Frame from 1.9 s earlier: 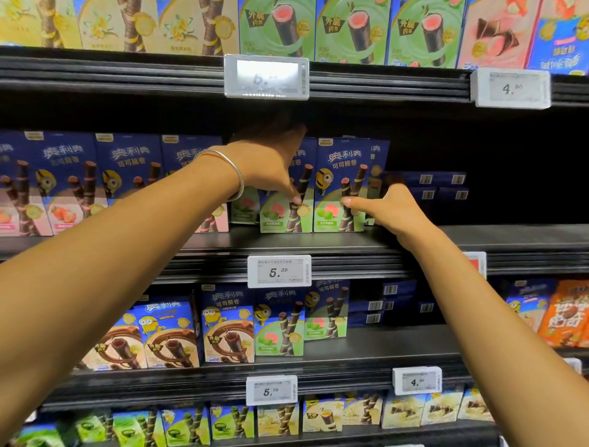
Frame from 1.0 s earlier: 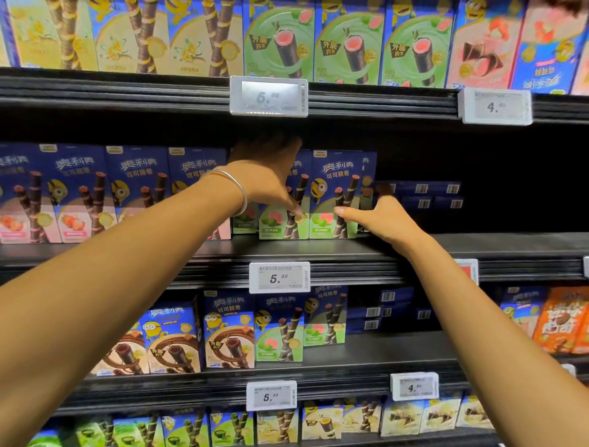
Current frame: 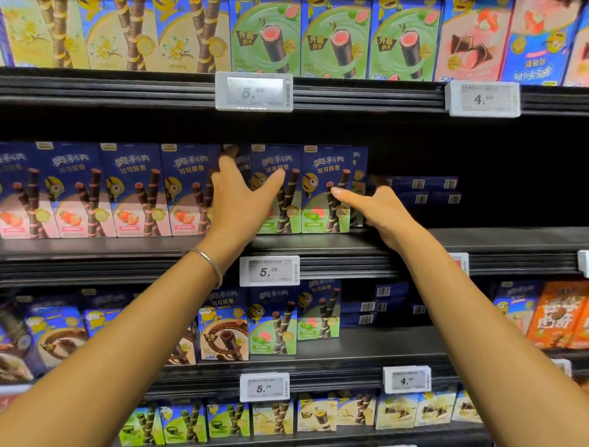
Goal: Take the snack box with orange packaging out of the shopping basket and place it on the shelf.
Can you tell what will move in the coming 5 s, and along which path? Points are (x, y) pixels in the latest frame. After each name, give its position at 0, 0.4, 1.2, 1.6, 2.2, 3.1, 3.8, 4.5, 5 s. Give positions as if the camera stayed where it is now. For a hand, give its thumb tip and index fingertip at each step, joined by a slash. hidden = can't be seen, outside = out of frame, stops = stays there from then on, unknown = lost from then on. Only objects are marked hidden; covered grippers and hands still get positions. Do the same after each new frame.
blue-green wafer roll box: (277, 189) (276, 189) (294, 195) hidden hidden hidden hidden hidden hidden
blue-green wafer roll box: (327, 189) (328, 189) (343, 195) hidden hidden hidden hidden hidden hidden
left hand: (280, 172)/(245, 160) (276, 179)/(243, 179) (262, 172)/(253, 162) outside outside outside outside outside outside
right hand: (331, 188)/(348, 188) (332, 190)/(353, 190) (421, 181)/(400, 179) outside outside outside outside outside outside

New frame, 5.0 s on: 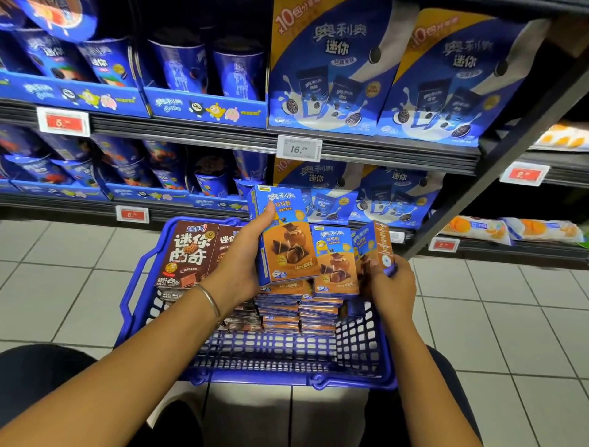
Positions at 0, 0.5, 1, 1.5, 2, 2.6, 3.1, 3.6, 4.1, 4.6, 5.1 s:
blue-orange Oreo snack box: (286, 234) (285, 241) (265, 248) (246, 259) (266, 280) (272, 293) (248, 257) (269, 281) (270, 285) (269, 288) (257, 283)
blue-orange Oreo snack box: (375, 249) (388, 226) (298, 238) (272, 230) (258, 229) (264, 247) (268, 283) (270, 270) (272, 275) (271, 277) (259, 262)
blue-orange Oreo snack box: (334, 261) (334, 261) (334, 261) (333, 255) (341, 258) (301, 219) (286, 225) (267, 211) (270, 215) (270, 218) (245, 216)
blue-orange Oreo snack box: hidden hidden hidden hidden (314, 295) (314, 295) (314, 295) (314, 295) (321, 268) (335, 214) (264, 188)
left hand: (278, 207)/(302, 217) (280, 214)/(298, 227) (281, 206)/(295, 221) (272, 215)/(262, 217) (251, 209)/(272, 222) (266, 212)/(263, 222) (262, 202)/(241, 205) (261, 212)/(254, 213) (264, 214)/(251, 215) (266, 215)/(245, 218) (254, 202)/(265, 217)
right hand: (373, 255)/(382, 256) (400, 231)/(413, 226) (317, 238)/(311, 237) (333, 254)/(357, 251) (335, 265)/(350, 262) (299, 236)/(315, 223) (275, 248)/(289, 230) (327, 227)/(314, 230) (309, 280)/(334, 272) (341, 217)/(339, 214) (278, 203)/(274, 204)

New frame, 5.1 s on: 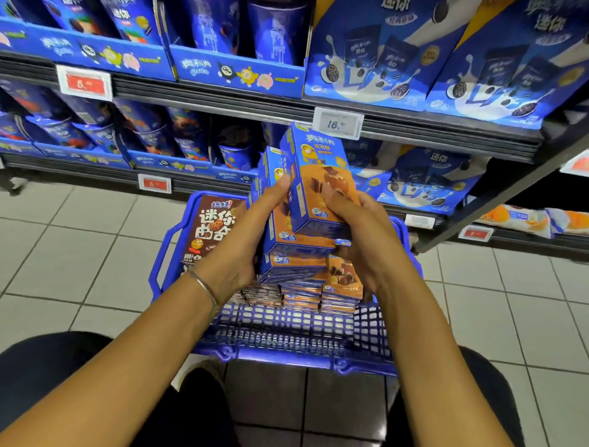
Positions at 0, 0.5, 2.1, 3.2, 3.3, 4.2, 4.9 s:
blue-orange Oreo snack box: (279, 198) outside hidden hidden hidden hidden hidden
left hand: (290, 185)/(297, 199) outside unknown

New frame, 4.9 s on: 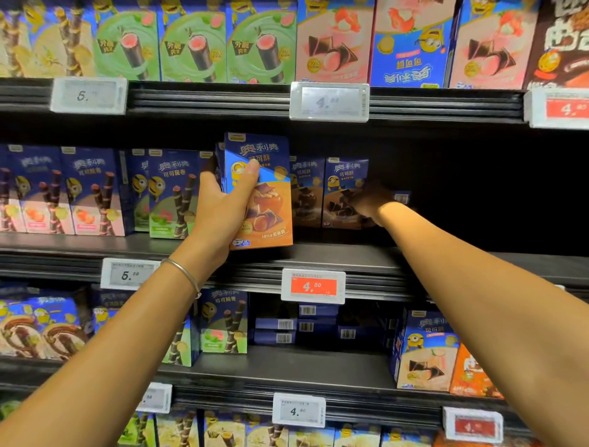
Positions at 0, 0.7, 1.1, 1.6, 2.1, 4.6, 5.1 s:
blue-orange Oreo snack box: (221, 175) (241, 170) (288, 176) (301, 201) (305, 201) (300, 195) (300, 195)
blue-orange Oreo snack box: (260, 191) (282, 186) (326, 196) (400, 194) (393, 195) hidden (384, 194)
left hand: (249, 159)/(235, 178) (270, 153)/(256, 173) (318, 166)/(298, 183) (295, 182)/(280, 186) (296, 180)/(286, 186) (304, 186)/(300, 157) (307, 182)/(298, 158)
right hand: (342, 193)/(351, 193) (355, 179)/(354, 182) (340, 188)/(343, 183) (412, 200)/(411, 191) (393, 194)/(399, 191) unknown

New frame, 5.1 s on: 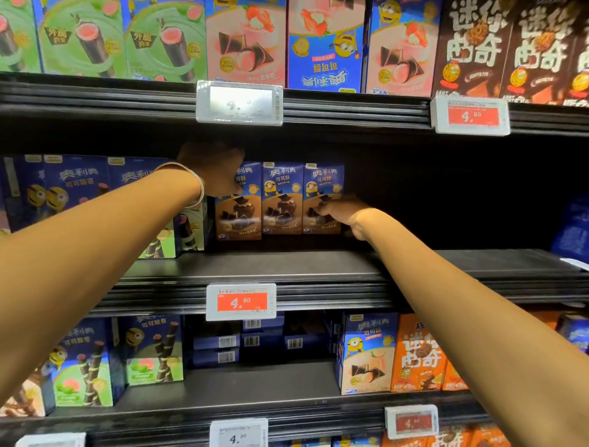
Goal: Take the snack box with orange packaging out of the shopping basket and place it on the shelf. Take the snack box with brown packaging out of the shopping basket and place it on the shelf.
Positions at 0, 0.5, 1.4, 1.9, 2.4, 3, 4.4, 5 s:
left hand: (245, 188)/(235, 163) (254, 179)/(246, 145) outside outside outside outside outside outside
right hand: (314, 208)/(317, 201) (321, 203)/(328, 201) outside outside outside outside outside outside

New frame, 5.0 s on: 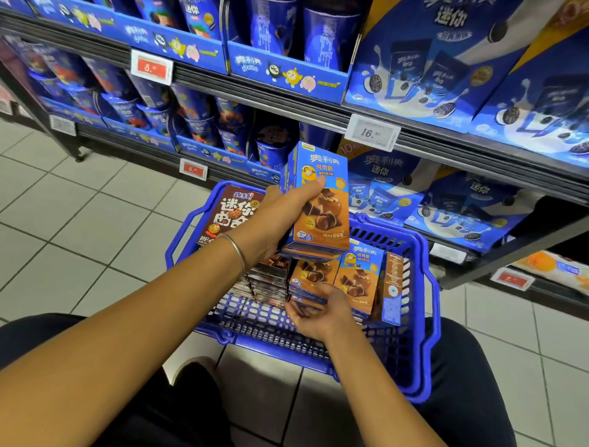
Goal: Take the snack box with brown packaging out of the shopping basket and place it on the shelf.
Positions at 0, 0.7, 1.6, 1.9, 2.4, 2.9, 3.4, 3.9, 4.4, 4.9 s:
blue-orange Oreo snack box: (304, 253) (294, 237) (293, 172) (299, 165) (298, 162) (304, 166) (290, 156) (278, 160) hidden hidden
blue-orange Oreo snack box: (318, 197) (303, 179) (309, 182) (307, 180) (309, 176) (316, 180) (300, 171) (286, 162) hidden hidden
blue-orange Oreo snack box: (313, 275) (332, 251) (356, 179) (347, 184) (344, 195) (351, 202) (335, 186) (307, 167) (274, 101) hidden
blue-orange Oreo snack box: (358, 278) (358, 278) (358, 278) (358, 278) (358, 278) (367, 270) (380, 254) (407, 130) hidden hidden
left hand: (327, 183)/(308, 192) (311, 164)/(294, 177) (323, 162)/(305, 173) (335, 161)/(309, 170) (352, 201)/(287, 134) (359, 214)/(295, 138) (342, 192)/(287, 139) (317, 166)/(299, 149) (294, 114)/(284, 116) unknown
right hand: (306, 280)/(298, 293) (327, 255)/(319, 259) (342, 225)/(349, 204) (337, 232)/(340, 205) (356, 254)/(342, 261) (353, 272)/(340, 276) (373, 256)/(357, 258) (355, 220)/(360, 208) (333, 156)/(344, 143) unknown

